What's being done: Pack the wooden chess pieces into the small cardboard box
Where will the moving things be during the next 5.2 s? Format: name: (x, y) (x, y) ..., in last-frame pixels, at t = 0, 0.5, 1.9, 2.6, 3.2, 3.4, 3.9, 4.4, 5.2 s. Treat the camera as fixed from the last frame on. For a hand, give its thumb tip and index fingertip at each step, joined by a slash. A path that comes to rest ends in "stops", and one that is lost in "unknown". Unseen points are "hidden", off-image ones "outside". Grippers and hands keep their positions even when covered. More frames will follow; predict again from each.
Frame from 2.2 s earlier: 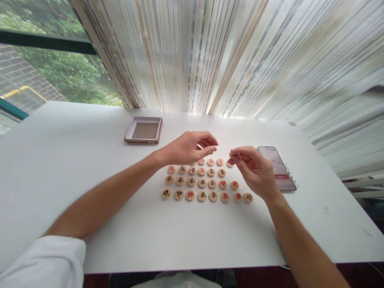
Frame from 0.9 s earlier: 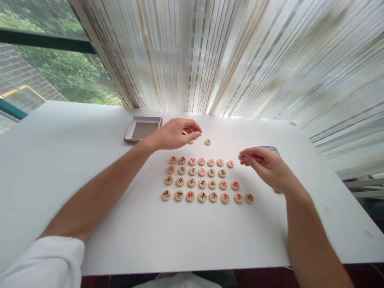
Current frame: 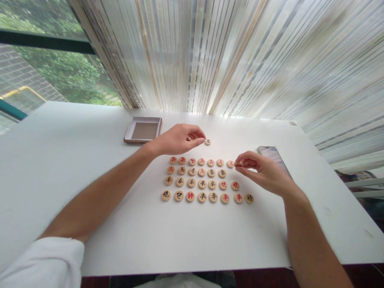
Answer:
round wooden chess piece with red character: (238, 165) (225, 167) (234, 173) stops
left hand: (206, 143)/(206, 143) (228, 173)/(221, 170) (214, 156)/(215, 157) (209, 149)/(210, 150) (210, 150)/(211, 151) (209, 150)/(210, 151) (209, 150)/(210, 151) (200, 143)/(202, 144) (189, 136)/(189, 133)
right hand: (236, 168)/(236, 166) (224, 174)/(223, 164) (234, 174)/(236, 174) (230, 173)/(239, 175) (230, 172)/(239, 175) (231, 172)/(240, 175) (234, 170)/(240, 174) (237, 157)/(241, 162) (243, 145)/(237, 152)

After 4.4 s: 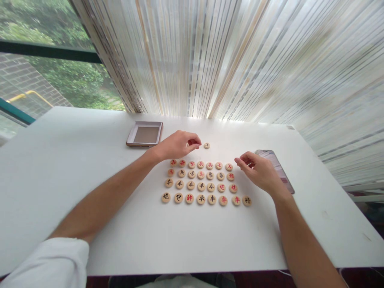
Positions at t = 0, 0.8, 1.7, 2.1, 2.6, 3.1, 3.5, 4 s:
round wooden chess piece with red character: (190, 138) (190, 138) (191, 132) (213, 162) (212, 208) (215, 219) stops
left hand: (199, 147)/(201, 147) (189, 140)/(189, 137) (191, 135)/(192, 135) (211, 169)/(216, 166) (215, 216)/(217, 203) (216, 224)/(217, 211) stops
right hand: (235, 160)/(239, 165) (241, 148)/(236, 155) (241, 148)/(236, 155) (244, 148)/(239, 154) (230, 200)/(226, 198) (218, 224)/(215, 217) (220, 224)/(216, 216) (220, 222)/(216, 213)

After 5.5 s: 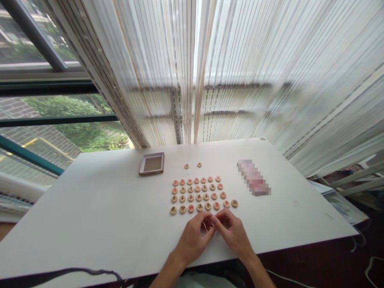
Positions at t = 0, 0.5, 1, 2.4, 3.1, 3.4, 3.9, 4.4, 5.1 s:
left hand: (214, 227)/(215, 220) (213, 225)/(213, 215) (212, 222)/(214, 212) (211, 218)/(212, 218) (211, 220)/(212, 213) (212, 222)/(213, 214) (213, 226)/(216, 218) (214, 226)/(215, 218) (211, 222)/(213, 213)
right hand: (213, 218)/(215, 222) (218, 217)/(214, 217) (217, 221)/(213, 214) (213, 224)/(212, 220) (215, 220)/(212, 213) (216, 220)/(213, 214) (214, 220)/(215, 219) (217, 217)/(215, 218) (215, 222)/(213, 213)

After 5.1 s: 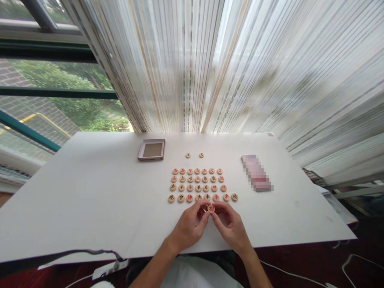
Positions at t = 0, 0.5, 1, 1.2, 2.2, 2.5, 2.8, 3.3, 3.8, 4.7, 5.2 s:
right hand: (213, 213)/(212, 205) (211, 217)/(211, 212) (211, 218)/(211, 215) (211, 218)/(211, 215) (214, 213)/(211, 207) (213, 212)/(212, 207) (212, 212)/(213, 212) (214, 211)/(213, 212) (215, 213)/(212, 207) (211, 218)/(210, 213) (210, 216)/(210, 211)

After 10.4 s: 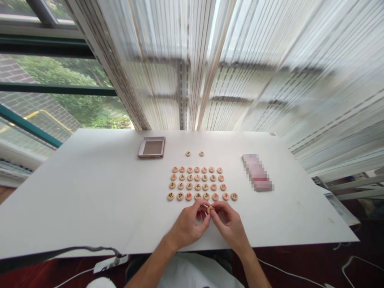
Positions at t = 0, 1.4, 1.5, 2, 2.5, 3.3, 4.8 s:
round wooden chess piece with red character: (211, 210) (232, 184) (234, 177) (229, 176) stops
left hand: (210, 216)/(211, 207) (209, 216)/(211, 207) (209, 215)/(211, 208) (209, 216)/(212, 209) (209, 215)/(212, 211) (212, 214)/(213, 213) (194, 155)/(194, 152)
right hand: (212, 211)/(211, 207) (233, 184)/(234, 184) (234, 175)/(236, 177) (229, 173)/(232, 177) (233, 175)/(233, 175) (237, 199)/(235, 194) (225, 158)/(223, 157)

